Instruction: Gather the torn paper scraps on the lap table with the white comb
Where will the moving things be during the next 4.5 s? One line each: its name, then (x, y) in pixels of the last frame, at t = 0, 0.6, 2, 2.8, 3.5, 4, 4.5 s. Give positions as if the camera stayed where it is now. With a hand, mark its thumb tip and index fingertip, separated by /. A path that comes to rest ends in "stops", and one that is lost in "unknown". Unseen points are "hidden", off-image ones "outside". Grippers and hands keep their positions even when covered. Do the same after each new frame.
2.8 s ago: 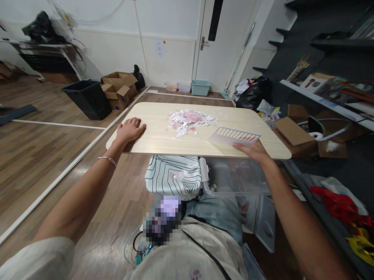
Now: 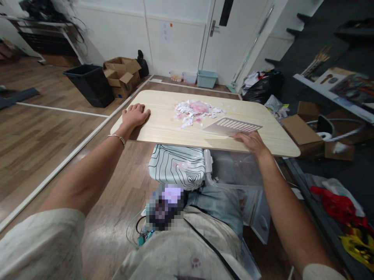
right hand: (231, 135)/(233, 138) (231, 134)/(234, 135) (230, 131)/(231, 119) (231, 131)/(231, 119) (231, 131)/(232, 117) (231, 131)/(232, 117) (230, 132)/(231, 122)

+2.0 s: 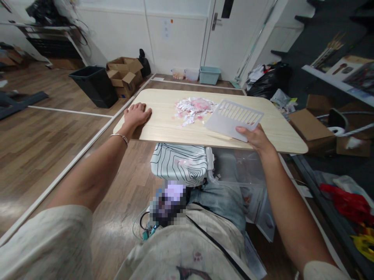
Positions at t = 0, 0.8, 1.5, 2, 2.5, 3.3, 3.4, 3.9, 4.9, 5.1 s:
white slotted plastic comb: (234, 120) (234, 120) (234, 120) (234, 120) (234, 123) (226, 128) (228, 127) (226, 128) (225, 130) (224, 130)
right hand: (233, 127)/(234, 116) (234, 128)/(234, 115) (234, 127)/(235, 113) (234, 128)/(235, 113) (233, 129)/(234, 119) (230, 132)/(229, 129) (231, 131)/(230, 127) (228, 133)/(228, 128) (228, 135)/(225, 130) (226, 135)/(224, 129)

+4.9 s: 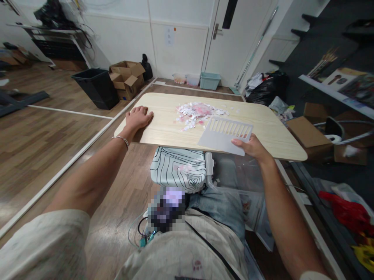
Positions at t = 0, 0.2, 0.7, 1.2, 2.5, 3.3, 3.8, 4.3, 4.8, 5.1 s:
white slotted plastic comb: (226, 136) (224, 136) (225, 138) (225, 135) (228, 134) (234, 126) (247, 116) (232, 132) (226, 138) (229, 135)
right hand: (229, 141)/(226, 135) (227, 141)/(225, 135) (228, 143)/(226, 136) (225, 140)/(226, 137) (232, 137)/(228, 132) (239, 127)/(235, 124) (253, 122)/(237, 121) (235, 133)/(231, 134) (231, 140)/(230, 145) (233, 138)/(230, 142)

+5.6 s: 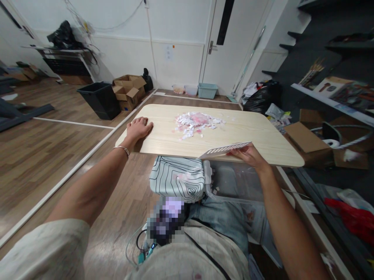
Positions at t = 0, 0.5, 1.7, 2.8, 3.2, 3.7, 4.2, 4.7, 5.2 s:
white slotted plastic comb: (226, 149) (225, 149) (226, 138) (234, 140) (233, 139) (239, 142) (241, 146) (241, 145) (237, 137)
right hand: (229, 150)/(228, 152) (229, 150)/(228, 153) (232, 140)/(238, 138) (240, 142)/(244, 140) (242, 145)/(242, 142) (244, 144)/(253, 144) (244, 147)/(253, 142) (245, 142)/(253, 143) (243, 137)/(247, 139)

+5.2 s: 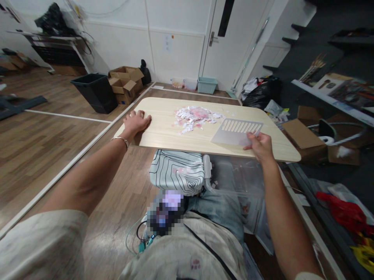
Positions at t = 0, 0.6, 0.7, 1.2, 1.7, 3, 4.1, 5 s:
white slotted plastic comb: (237, 132) (238, 134) (238, 135) (243, 144) (240, 137) (241, 139) (236, 135) (250, 128)
right hand: (243, 131)/(247, 134) (245, 139)/(248, 138) (245, 140)/(249, 138) (249, 138)/(253, 140) (244, 138)/(252, 140) (247, 139)/(256, 142) (240, 138)/(247, 139) (258, 127)/(256, 132)

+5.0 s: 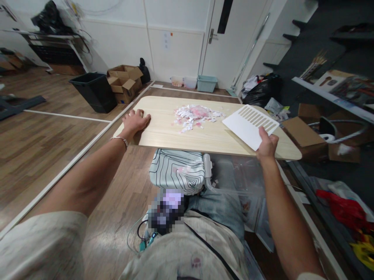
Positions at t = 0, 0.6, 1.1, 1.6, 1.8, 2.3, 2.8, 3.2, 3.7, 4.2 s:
white slotted plastic comb: (251, 126) (245, 126) (239, 130) (241, 130) (243, 128) (235, 131) (239, 133) (231, 137) (230, 137) (225, 138)
right hand: (258, 125)/(257, 130) (246, 126)/(247, 140) (243, 130)/(245, 137) (245, 129)/(248, 134) (246, 128)/(247, 130) (239, 134)/(244, 140) (242, 134)/(249, 139) (236, 139)/(244, 147) (236, 138)/(241, 144) (230, 140)/(237, 148)

